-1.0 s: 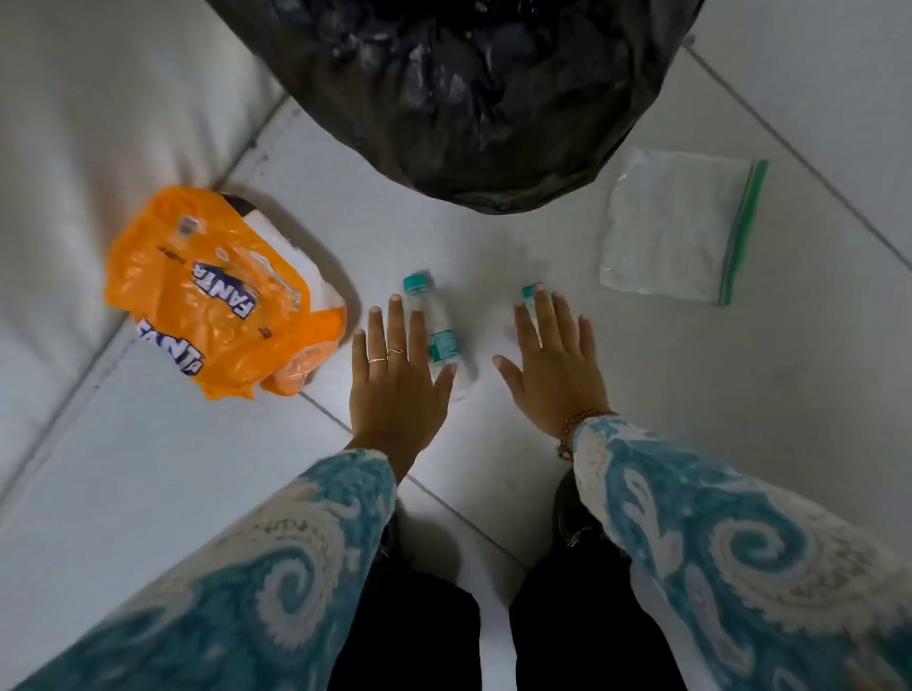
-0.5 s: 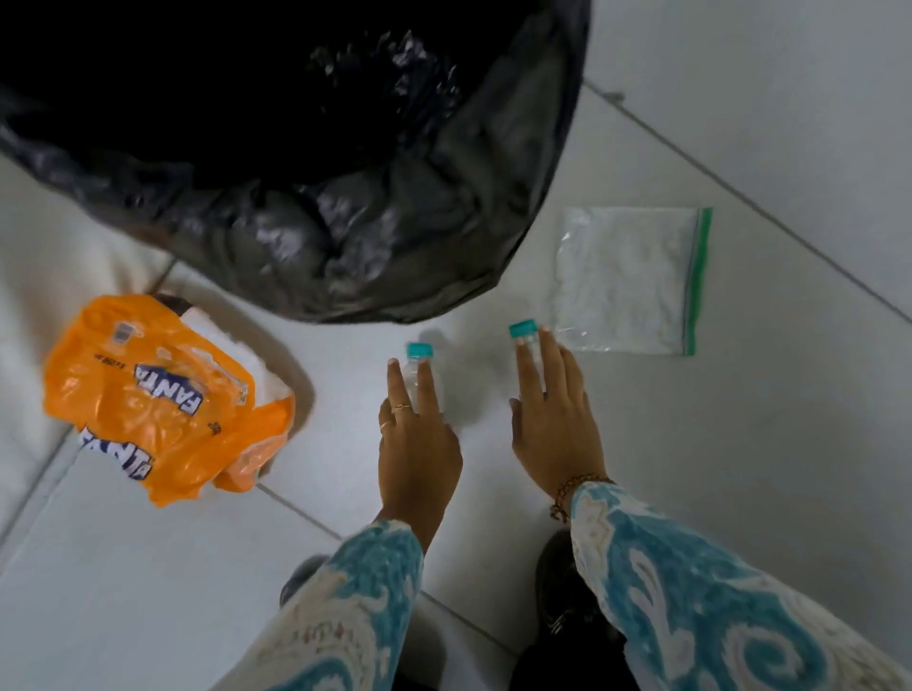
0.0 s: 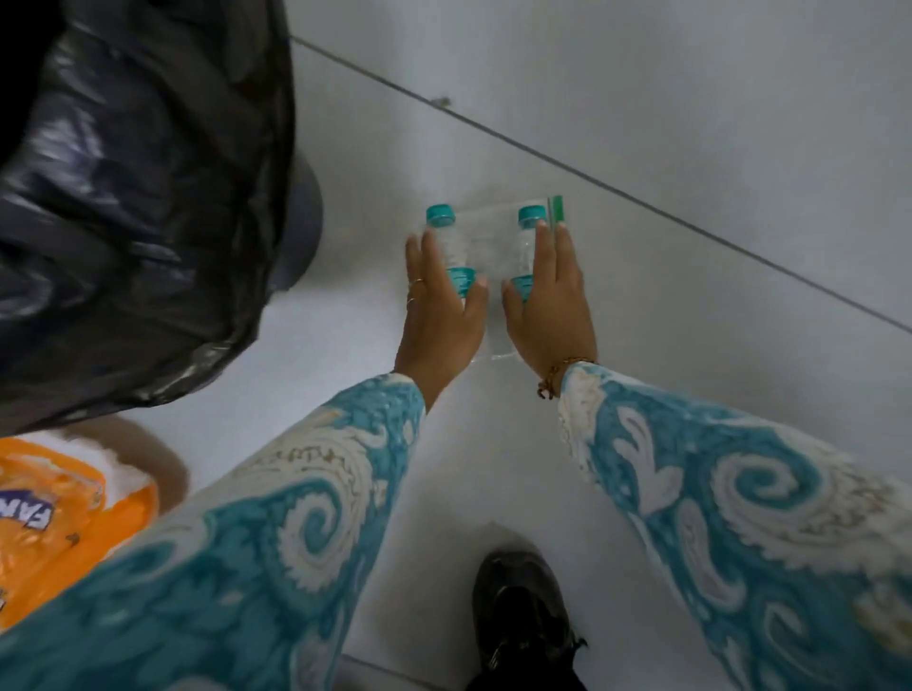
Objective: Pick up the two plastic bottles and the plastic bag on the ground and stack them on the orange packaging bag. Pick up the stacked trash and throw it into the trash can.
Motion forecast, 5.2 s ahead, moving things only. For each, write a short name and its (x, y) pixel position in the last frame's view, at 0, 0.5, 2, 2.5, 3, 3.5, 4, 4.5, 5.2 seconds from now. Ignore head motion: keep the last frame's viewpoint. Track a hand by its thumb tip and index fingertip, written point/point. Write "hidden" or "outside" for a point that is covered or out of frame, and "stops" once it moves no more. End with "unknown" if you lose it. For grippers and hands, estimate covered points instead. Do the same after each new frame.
small plastic bottle with teal cap: (453, 264) (468, 280) outside (22, 543) (132, 528) (125, 506) (113, 516) (71, 544) hidden
small plastic bottle with teal cap: (529, 268) (514, 290) outside (85, 529) (164, 468) (193, 490) (202, 485) (178, 494) hidden
clear zip bag with green seal: (494, 271) (497, 267) outside (45, 506) (107, 472) (131, 468) (138, 465) (101, 487) hidden
orange Fanta packaging bag: (50, 520) (50, 520) (50, 520) (50, 520) (50, 520) (50, 520) (158, 484) (121, 507) hidden
left hand: (482, 278)/(428, 227) (482, 280)/(429, 249) outside outside (164, 552)/(41, 490) (171, 510)/(50, 469) (151, 515)/(49, 465) (103, 535)/(22, 485) unknown
right hand: (507, 282)/(544, 225) (513, 279)/(553, 263) outside (92, 546)/(146, 516) (167, 485)/(202, 420) (149, 486)/(224, 397) (161, 495)/(236, 395) (128, 506)/(203, 421) unknown

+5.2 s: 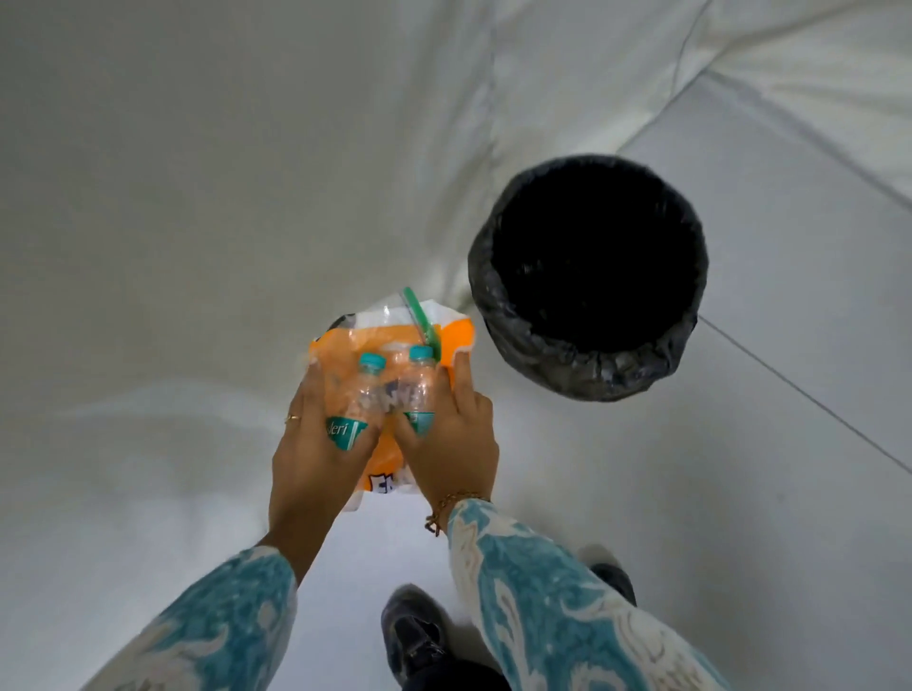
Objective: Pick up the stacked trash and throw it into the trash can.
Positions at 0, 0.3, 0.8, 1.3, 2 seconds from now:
small plastic bottle with teal cap: (353, 413) (424, 243) (586, 206) (568, 252) (583, 250)
small plastic bottle with teal cap: (419, 406) (479, 266) (646, 230) (614, 259) (607, 263)
clear zip bag with green seal: (382, 363) (448, 198) (616, 175) (589, 207) (597, 224)
orange Fanta packaging bag: (392, 395) (457, 241) (626, 205) (600, 233) (603, 236)
left hand: (390, 407)/(328, 344) (481, 227)/(423, 142) (610, 202)/(569, 142) (568, 229)/(549, 193) (577, 250)/(553, 232)
right hand: (396, 403)/(440, 351) (461, 255)/(512, 202) (643, 229)/(678, 184) (619, 270)/(643, 226) (627, 267)/(639, 235)

